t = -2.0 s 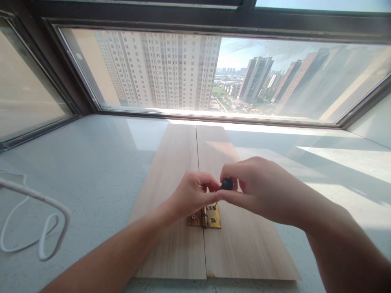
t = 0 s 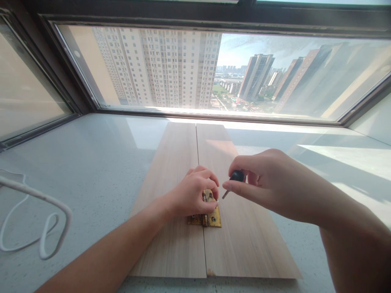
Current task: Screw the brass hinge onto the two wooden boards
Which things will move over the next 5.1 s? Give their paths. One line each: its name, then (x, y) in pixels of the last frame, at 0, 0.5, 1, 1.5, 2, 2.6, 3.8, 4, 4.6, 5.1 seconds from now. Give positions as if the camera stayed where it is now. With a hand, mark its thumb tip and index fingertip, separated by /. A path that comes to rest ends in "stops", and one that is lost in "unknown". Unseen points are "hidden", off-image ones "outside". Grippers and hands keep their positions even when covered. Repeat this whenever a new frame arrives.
small black-handled screwdriver: (235, 179) (230, 182) (230, 182) (226, 181) (227, 183) (226, 184) (223, 185) stops
right hand: (227, 183)/(238, 188) (223, 185)/(234, 191) (222, 186)/(237, 191) (223, 186)/(224, 189) (221, 187)/(232, 193) (223, 188)/(226, 188) (222, 191)/(226, 195) (219, 192)/(229, 195) (219, 196)/(228, 201) (218, 195)/(225, 198)

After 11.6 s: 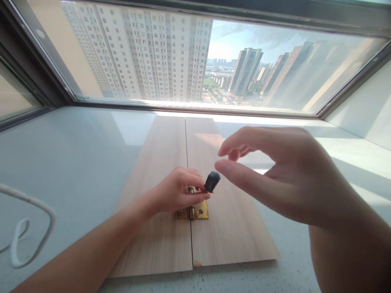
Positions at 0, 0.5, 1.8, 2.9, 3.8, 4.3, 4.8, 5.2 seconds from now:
left hand: (210, 196)/(210, 199) (208, 195)/(208, 197) (204, 196)/(206, 200) (210, 195)/(201, 199) (211, 199)/(203, 200) (207, 196)/(203, 199) (211, 197)/(202, 200) (210, 197)/(207, 198)
right hand: (218, 169)/(215, 164) (210, 190)/(217, 192) (205, 188)/(214, 193) (204, 190)/(217, 190) (205, 187)/(215, 191) (203, 188)/(214, 191) (204, 183)/(218, 188) (210, 188)/(213, 194)

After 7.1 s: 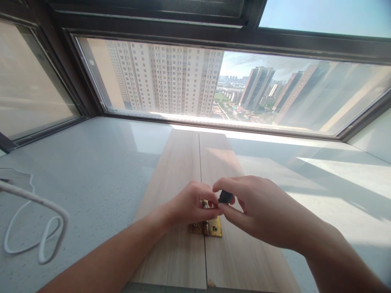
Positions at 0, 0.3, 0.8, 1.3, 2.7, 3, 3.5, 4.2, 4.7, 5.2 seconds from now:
right hand: (224, 204)/(225, 207) (219, 203)/(229, 208) (221, 205)/(232, 210) (222, 205)/(231, 210) (223, 203)/(232, 210) (227, 206)/(230, 211) (227, 207)/(231, 212) (223, 207)/(232, 209) (222, 206)/(235, 207) (224, 206)/(236, 212)

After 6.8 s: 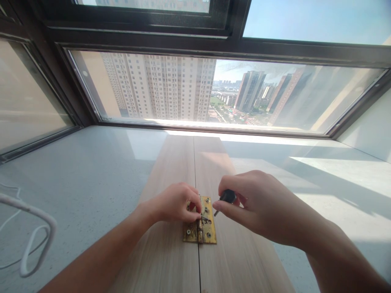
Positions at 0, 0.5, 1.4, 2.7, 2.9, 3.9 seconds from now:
small black-handled screwdriver: (225, 199) (231, 193) (233, 189) (224, 166) (227, 168) (225, 182)
small metal screw: (205, 217) (204, 206) hidden (190, 182) (164, 167) (163, 174)
left hand: (198, 217)/(200, 218) (197, 204)/(201, 205) (210, 218)/(217, 217) (188, 179)/(191, 176) (165, 163)/(164, 161) (161, 170)/(161, 167)
right hand: (217, 201)/(229, 207) (222, 196)/(233, 202) (225, 192)/(232, 197) (226, 162)/(227, 166) (230, 162)/(230, 167) (230, 173)/(230, 182)

